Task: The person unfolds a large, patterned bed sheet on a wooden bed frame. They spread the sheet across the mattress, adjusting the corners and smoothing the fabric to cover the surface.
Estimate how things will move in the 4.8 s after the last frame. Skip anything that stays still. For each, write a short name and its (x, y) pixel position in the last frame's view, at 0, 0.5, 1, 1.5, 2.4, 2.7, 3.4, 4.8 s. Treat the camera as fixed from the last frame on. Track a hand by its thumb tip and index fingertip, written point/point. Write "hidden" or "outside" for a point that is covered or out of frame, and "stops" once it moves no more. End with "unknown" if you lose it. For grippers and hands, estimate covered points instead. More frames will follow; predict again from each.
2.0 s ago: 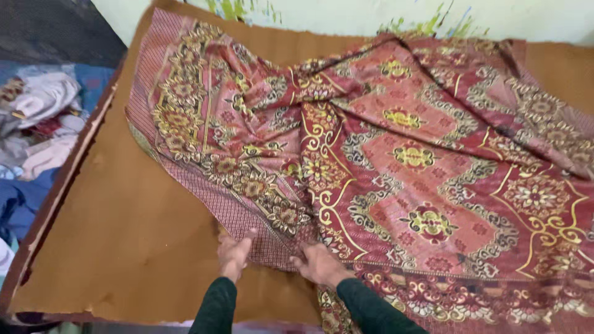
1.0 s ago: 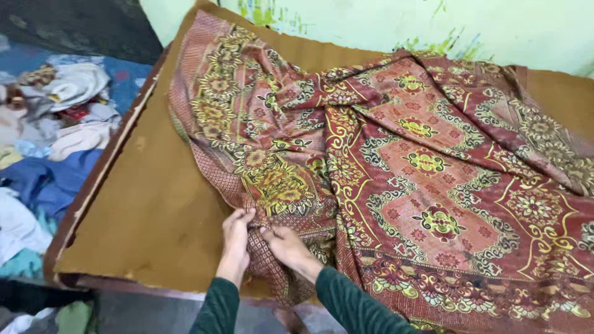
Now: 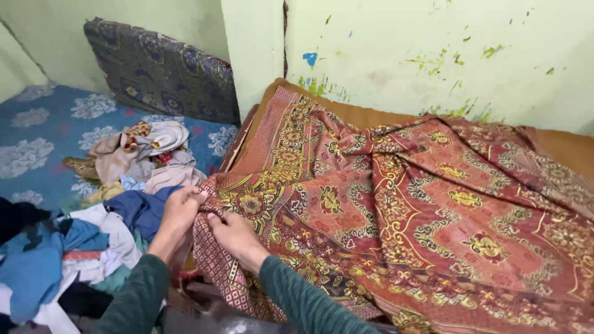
red patterned bed sheet: (413, 213) (373, 214) (375, 202) (375, 202) (350, 217) (347, 209) (352, 184) (366, 146)
left hand: (203, 195)/(206, 198) (168, 237)/(168, 234) (174, 173)/(176, 179) (226, 143)/(231, 144) (253, 163)/(257, 166) (258, 130)/(265, 126) (229, 126)/(232, 129) (291, 68)/(293, 65)
right hand: (212, 216)/(211, 218) (171, 264)/(189, 268) (219, 199)/(220, 210) (239, 177)/(238, 183) (238, 186)/(245, 183) (252, 155)/(254, 159) (220, 142)/(225, 154) (255, 85)/(256, 90)

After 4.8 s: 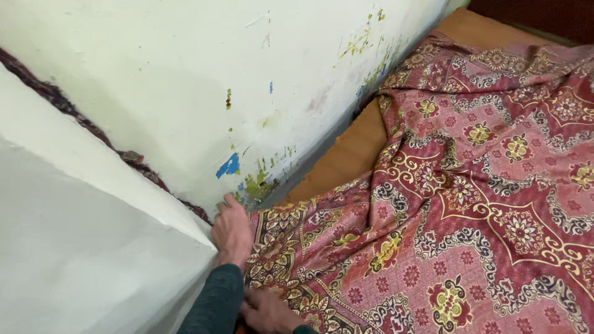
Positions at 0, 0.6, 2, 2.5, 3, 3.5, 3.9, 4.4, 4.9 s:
red patterned bed sheet: (459, 199) (472, 202) (433, 187) (431, 191) (427, 199) (413, 196) (414, 194) (449, 223) (447, 253)
left hand: (239, 210)/(230, 201) (304, 221)/(287, 199) (259, 227)/(220, 229) (252, 236)/(252, 212) (257, 267)/(248, 253) (254, 265)/(243, 244) (251, 263)/(241, 250) outside/(301, 322) (294, 327)/(294, 324)
right hand: (239, 300)/(239, 297) (338, 231)/(335, 234) (279, 245)/(278, 213) (264, 309)/(264, 268) (262, 303)/(269, 265) (261, 297)/(264, 266) (257, 306)/(264, 277) outside/(361, 333) outside

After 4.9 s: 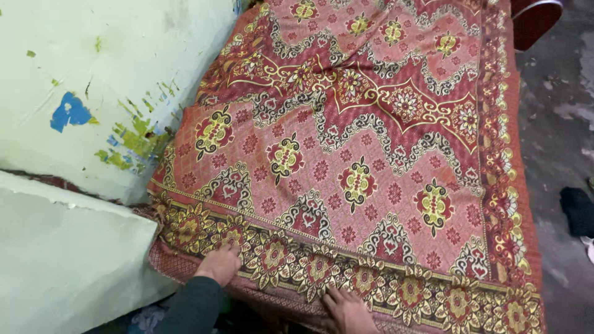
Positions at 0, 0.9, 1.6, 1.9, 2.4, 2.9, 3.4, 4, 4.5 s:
red patterned bed sheet: (357, 148) (353, 140) (434, 123) (465, 112) (299, 49) (299, 49) (299, 49) (299, 49) outside
left hand: (231, 264)/(231, 262) (346, 262)/(336, 250) (525, 236)/(511, 226) (558, 217)/(547, 195) (547, 172)/(516, 158) (585, 98)/(560, 101) outside/(561, 6) outside outside
right hand: (322, 325)/(327, 296) (428, 322)/(431, 322) (522, 290)/(539, 309) (559, 309)/(563, 326) outside outside outside outside outside

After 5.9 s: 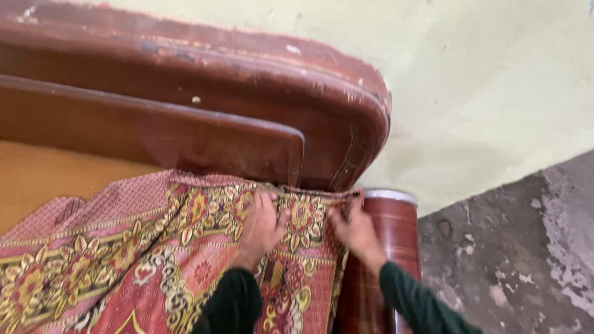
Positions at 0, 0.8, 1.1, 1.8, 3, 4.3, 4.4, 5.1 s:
red patterned bed sheet: (176, 264) (203, 248) (193, 252) (190, 254) (179, 248) (137, 280) (132, 283) (84, 298)
left hand: (287, 209)/(273, 197) (307, 213)/(283, 209) (303, 214)/(278, 200) (307, 214)/(297, 204) (283, 215)/(273, 193) (208, 210)/(190, 188) (210, 209)/(191, 189) (141, 218)/(126, 222)
right hand: (333, 212)/(353, 194) (325, 213)/(329, 207) (321, 215)/(326, 221) (312, 232)/(320, 208) (297, 213)/(326, 196) (236, 231)/(249, 199) (234, 229)/(247, 197) (195, 240)/(196, 211)

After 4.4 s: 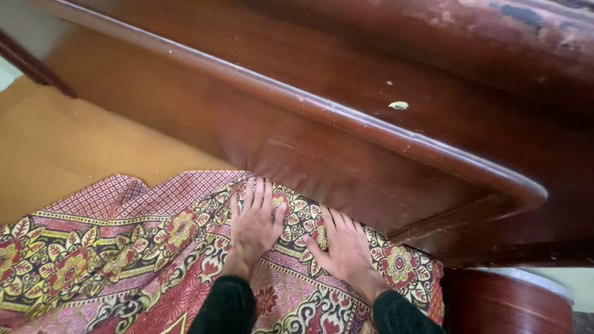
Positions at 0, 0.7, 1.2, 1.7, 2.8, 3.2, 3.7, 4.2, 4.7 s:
red patterned bed sheet: (190, 269) (142, 270) (128, 268) (84, 265) (106, 262) (126, 246) (137, 246) (148, 257) (138, 258)
left hand: (282, 207)/(267, 179) (210, 199)/(195, 199) (180, 190)/(173, 181) (178, 190)/(162, 166) (219, 200)/(218, 183) (244, 183)/(232, 169) (246, 180)/(237, 162) (259, 207)/(253, 206) (258, 202)/(252, 191)
right hand: (307, 237)/(327, 202) (264, 239)/(270, 205) (247, 228)/(248, 188) (207, 221)/(228, 207) (230, 225)/(245, 199) (236, 205)/(270, 184) (244, 197)/(268, 181) (261, 237)/(298, 224) (268, 265)/(289, 233)

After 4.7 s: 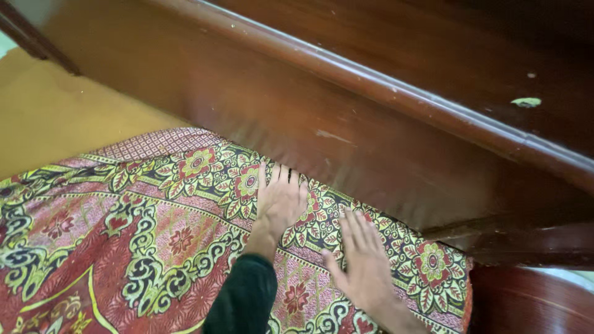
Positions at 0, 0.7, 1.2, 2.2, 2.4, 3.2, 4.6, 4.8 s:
red patterned bed sheet: (181, 241) (61, 302) outside (63, 222) (70, 224) (59, 213) (31, 285) (16, 300)
left hand: (306, 184)/(295, 174) (246, 265)/(214, 237) (159, 249)/(151, 225) (178, 134)/(152, 110) (191, 133)/(173, 108) (157, 157)/(139, 131) (164, 168)/(125, 142) (102, 156)/(69, 129)
right hand: (329, 248)/(349, 215) (350, 240)/(368, 211) (270, 252)/(277, 211) (206, 169)/(229, 136) (198, 160)/(224, 131) (217, 164)/(233, 145) (192, 174)/(220, 131) (195, 177)/(218, 133)

